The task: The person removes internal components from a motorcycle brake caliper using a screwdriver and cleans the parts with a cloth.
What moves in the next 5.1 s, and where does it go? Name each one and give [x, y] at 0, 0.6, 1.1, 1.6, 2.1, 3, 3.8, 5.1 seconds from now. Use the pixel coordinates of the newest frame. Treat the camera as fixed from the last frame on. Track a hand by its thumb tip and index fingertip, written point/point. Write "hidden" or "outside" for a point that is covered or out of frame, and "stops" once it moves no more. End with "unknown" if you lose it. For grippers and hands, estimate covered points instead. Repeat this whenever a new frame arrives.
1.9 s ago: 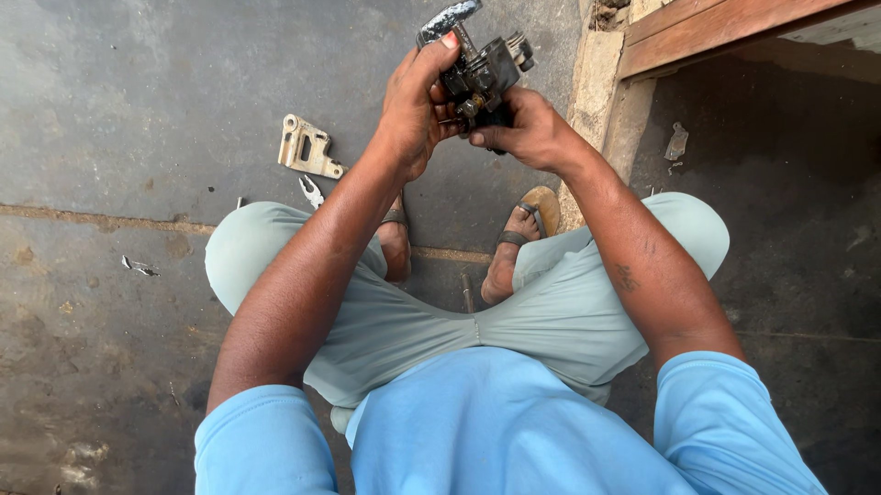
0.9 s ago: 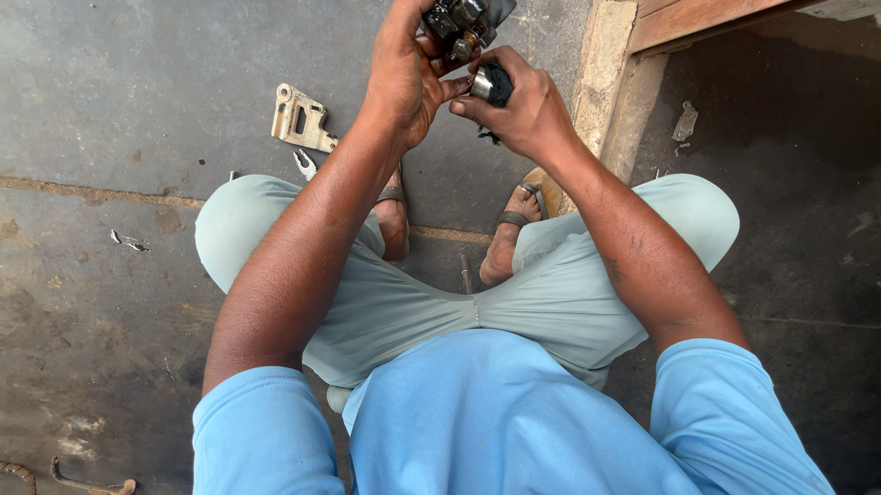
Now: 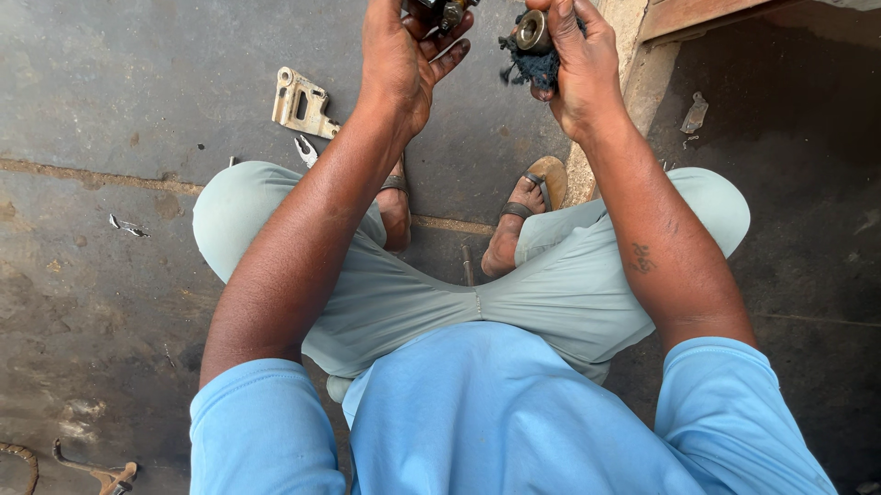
metal brake caliper: [438, 11] [462, 23] [460, 20] [483, 27] [479, 13] [516, 39] [478, 29] [432, 23]
silver cylindrical piston: [531, 30] [460, 73] [446, 70] hidden hidden hidden [428, 60] [409, 63]
dark blue cleaning cloth: [534, 63] [506, 89] [546, 22] [582, 12] [625, 11] [646, 18] [608, 57] [610, 42]
left hand: outside outside/[470, 5] outside/[443, 6] [481, 13]/[458, 5] [487, 28]/outside [513, 87]/[500, 4] [484, 65]/outside [402, 2]/[394, 5]
right hand: [564, 11]/[538, 17] [473, 85]/[490, 77] [566, 15]/outside outside outside [682, 21]/outside [621, 23]/[613, 0] [628, 3]/[611, 9]

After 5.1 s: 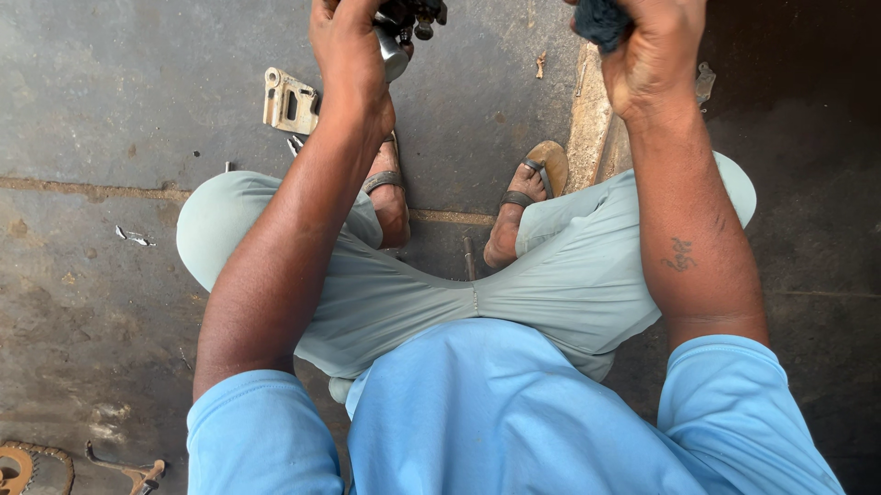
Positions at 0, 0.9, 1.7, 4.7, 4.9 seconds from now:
metal brake caliper: [413, 14] [411, 24] [430, 31] [485, 55] [481, 58]
silver cylindrical piston: [392, 58] [394, 53] [406, 50] [431, 59] [429, 65]
dark blue cleaning cloth: [602, 22] [610, 37] [552, 29] [574, 45] [536, 55]
left hand: outside outside/[383, 8] [383, 8]/[400, 13] [488, 76]/[469, 35] [499, 83]/[470, 33]
right hand: outside outside/[624, 6] outside/[597, 23] [610, 5]/[607, 27] [554, 46]/[551, 55]

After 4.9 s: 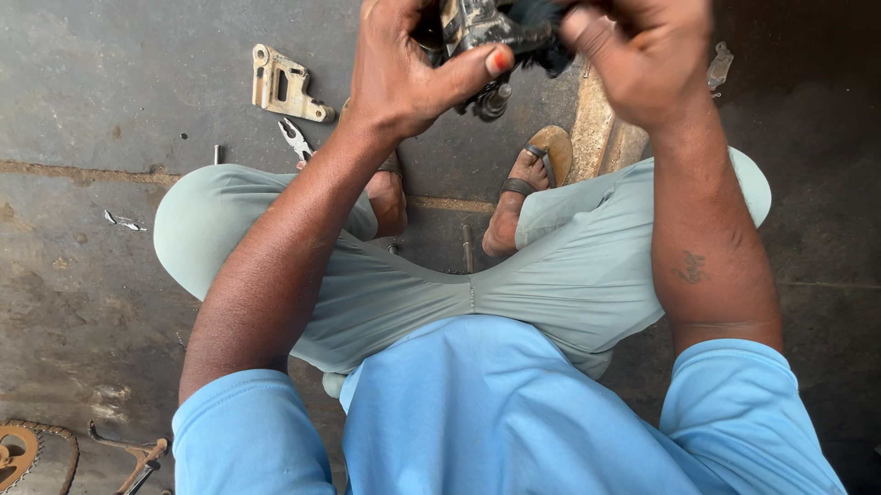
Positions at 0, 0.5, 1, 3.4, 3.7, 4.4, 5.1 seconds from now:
metal brake caliper: [485, 39] [488, 47] [497, 72] hidden [477, 32] [504, 58] [544, 19]
silver cylindrical piston: [428, 47] hidden hidden hidden [394, 33] [425, 62] [425, 60]
dark blue cleaning cloth: [545, 36] [530, 26] [505, 28] [530, 74] [550, 45] [550, 61] [609, 43]
left hand: [505, 68]/[473, 10] [499, 108]/[447, 3] [503, 126]/[486, 12] unknown
right hand: [566, 25]/[563, 35] [537, 48]/[542, 48] [517, 120]/[509, 85] [548, 51]/[550, 20] [576, 8]/[576, 8] [586, 8]/[544, 15] [629, 44]/outside

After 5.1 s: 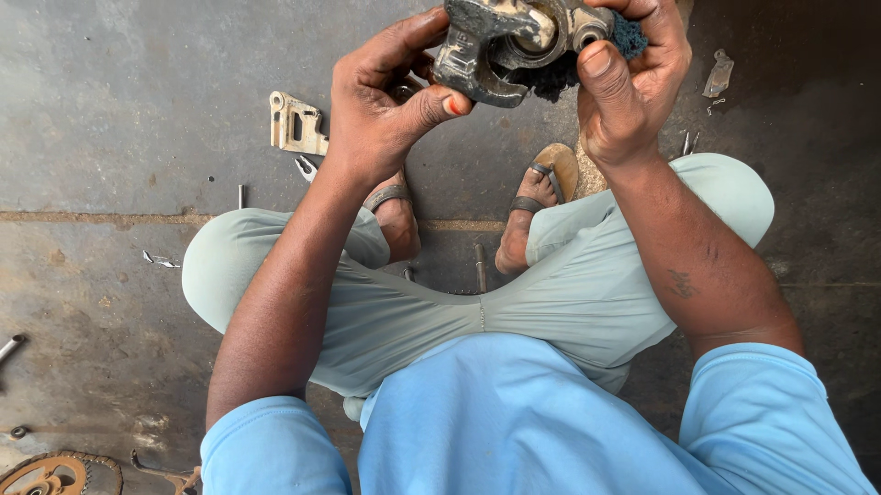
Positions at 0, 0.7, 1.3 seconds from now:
metal brake caliper: [512, 44] [488, 34] [472, 40]
silver cylindrical piston: [403, 91] [408, 120] [406, 114]
dark blue cleaning cloth: [578, 62] [539, 78] [533, 89]
left hand: [465, 112]/[445, 19] [433, 62]/[440, 32] [403, 56]/[438, 49]
right hand: [595, 62]/[593, 18] [558, 60]/[559, 40] [523, 79]/[545, 57]

